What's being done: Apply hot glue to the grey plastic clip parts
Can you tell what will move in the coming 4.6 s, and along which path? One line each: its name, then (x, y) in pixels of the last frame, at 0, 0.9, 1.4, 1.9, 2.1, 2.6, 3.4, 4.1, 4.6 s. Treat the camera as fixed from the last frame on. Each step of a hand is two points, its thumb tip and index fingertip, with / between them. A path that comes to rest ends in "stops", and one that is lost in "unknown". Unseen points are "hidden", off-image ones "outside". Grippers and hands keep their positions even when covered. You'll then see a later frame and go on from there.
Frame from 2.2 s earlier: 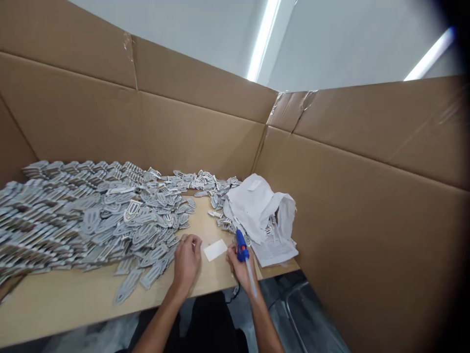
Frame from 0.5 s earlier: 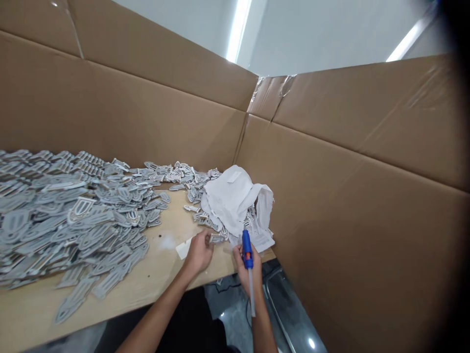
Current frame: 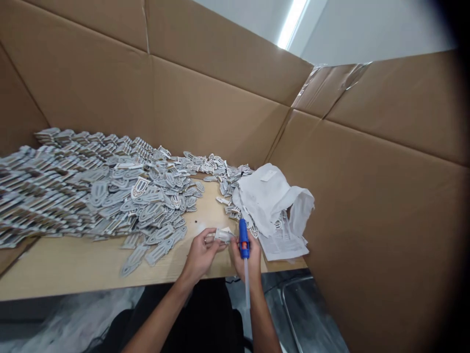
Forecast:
blue hot glue gun: (244, 238) (228, 238) (223, 237) (228, 238) (228, 240) (225, 248) (226, 248) (226, 248) (224, 251)
grey plastic clip: (222, 236) (213, 240) (210, 241) (211, 242) (208, 239) stops
left hand: (226, 237)/(221, 232) (217, 241)/(216, 233) (213, 241)/(213, 241) (221, 245)/(219, 242) (213, 237)/(210, 242) (214, 239)/(211, 236) stops
right hand: (233, 238)/(235, 238) (221, 244)/(225, 246) (218, 243)/(222, 247) (216, 238)/(220, 239) (217, 244)/(216, 244) (219, 250)/(218, 261) (219, 252)/(218, 259) (217, 252)/(223, 264) (213, 255)/(218, 264)

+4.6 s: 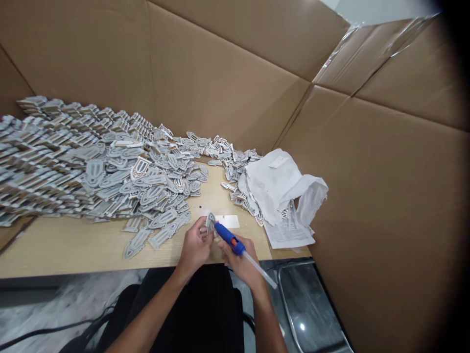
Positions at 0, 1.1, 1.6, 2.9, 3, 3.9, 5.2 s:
blue hot glue gun: (229, 238) (236, 243) (233, 242) (249, 246) (254, 242) (261, 231) (232, 210)
grey plastic clip: (210, 224) (213, 231) (212, 233) (204, 219) (186, 207) hidden hidden
left hand: (221, 228)/(215, 224) (217, 225)/(214, 229) (216, 225)/(213, 229) (206, 216)/(201, 218) (188, 196)/(183, 196) (223, 186)/(225, 187) (209, 217)/(209, 215)
right hand: (218, 242)/(222, 251) (227, 248)/(233, 256) (221, 246)/(232, 255) (237, 245)/(241, 254) (243, 242)/(243, 252) (247, 229)/(248, 243) (220, 219)/(222, 219)

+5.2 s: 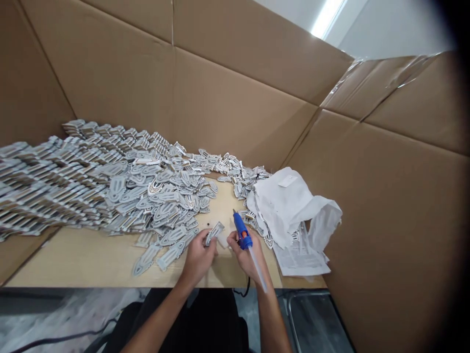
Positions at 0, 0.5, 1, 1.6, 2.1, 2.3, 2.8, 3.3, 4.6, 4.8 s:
blue hot glue gun: (242, 230) (239, 233) (225, 234) (234, 231) (238, 242) (233, 245) (233, 246) (232, 248) (239, 255) (236, 256)
grey plastic clip: (214, 233) (214, 237) (213, 242) (215, 240) (212, 236) (210, 234) (211, 235) (211, 236) (214, 245) (213, 246)
left hand: (219, 236)/(219, 233) (218, 240)/(218, 235) (218, 247)/(225, 240) (222, 242)/(217, 237) (220, 239)/(214, 240) (218, 240)/(215, 241) stops
right hand: (230, 239)/(231, 238) (228, 240)/(230, 239) (230, 244)/(227, 245) (224, 240)/(229, 240) (231, 248)/(228, 256) (228, 252)/(228, 265) (226, 252)/(229, 267) (223, 253)/(224, 266) (230, 262)/(236, 271) (227, 261)/(234, 269)

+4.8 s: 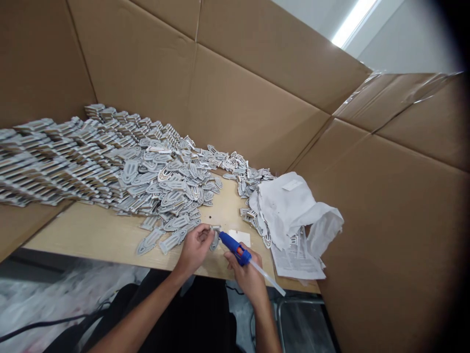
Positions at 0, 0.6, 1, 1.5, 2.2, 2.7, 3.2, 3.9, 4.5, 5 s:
blue hot glue gun: (235, 248) (234, 246) (233, 246) (247, 249) (264, 244) (261, 245) (263, 245) (264, 245) (245, 240) (237, 235)
grey plastic clip: hidden hidden hidden hidden hidden hidden hidden (248, 210) (225, 234) (221, 236)
left hand: (218, 231)/(214, 235) (217, 231)/(213, 234) (217, 231)/(212, 235) (217, 231)/(214, 233) (211, 204)/(212, 202) (215, 231)/(216, 229) (249, 235)/(245, 238) (244, 211)/(244, 209) (230, 234)/(222, 234) (230, 239)/(226, 232)
right hand: (226, 251)/(232, 260) (226, 250)/(231, 259) (224, 250)/(229, 259) (238, 248)/(239, 252) (251, 242)/(248, 257) (251, 243)/(247, 253) (249, 243)/(248, 250) (254, 241)/(252, 241) (235, 240)/(234, 239) (227, 235)/(227, 236)

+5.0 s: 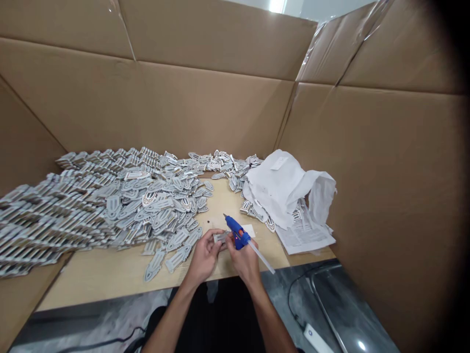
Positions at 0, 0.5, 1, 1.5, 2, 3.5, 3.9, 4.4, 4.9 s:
blue hot glue gun: (237, 231) (233, 231) (240, 227) (237, 226) (244, 240) (233, 244) (238, 237) (246, 245) (240, 245)
left hand: (226, 239)/(224, 233) (223, 236)/(222, 233) (227, 238)/(226, 233) (224, 238)/(226, 236) (219, 233)/(214, 230) (222, 236)/(216, 230) (222, 235)/(213, 235) (219, 234)/(213, 243) (220, 234)/(215, 243)
right hand: (227, 235)/(228, 236) (225, 235)/(226, 237) (227, 233)/(232, 232) (224, 232)/(228, 228) (235, 246)/(239, 252) (227, 249)/(226, 250) (231, 242)/(234, 246) (237, 252)/(243, 257) (230, 252)/(237, 254)

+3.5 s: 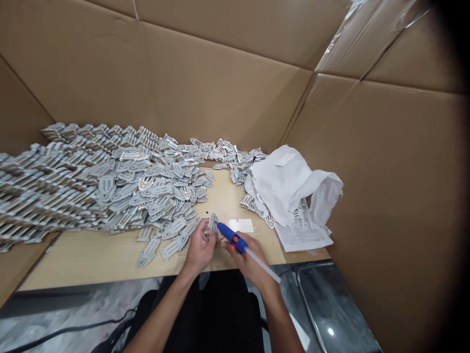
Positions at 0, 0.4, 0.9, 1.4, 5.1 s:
blue hot glue gun: (232, 237) (239, 232) (247, 240) (239, 239) (222, 218)
left hand: (222, 229)/(215, 222) (222, 227)/(212, 227) (220, 226)/(212, 235) (220, 227)/(213, 235) unknown
right hand: (226, 242)/(224, 243) (231, 236)/(234, 240) (237, 246)/(242, 252) (229, 246)/(235, 248) (231, 233)/(225, 224)

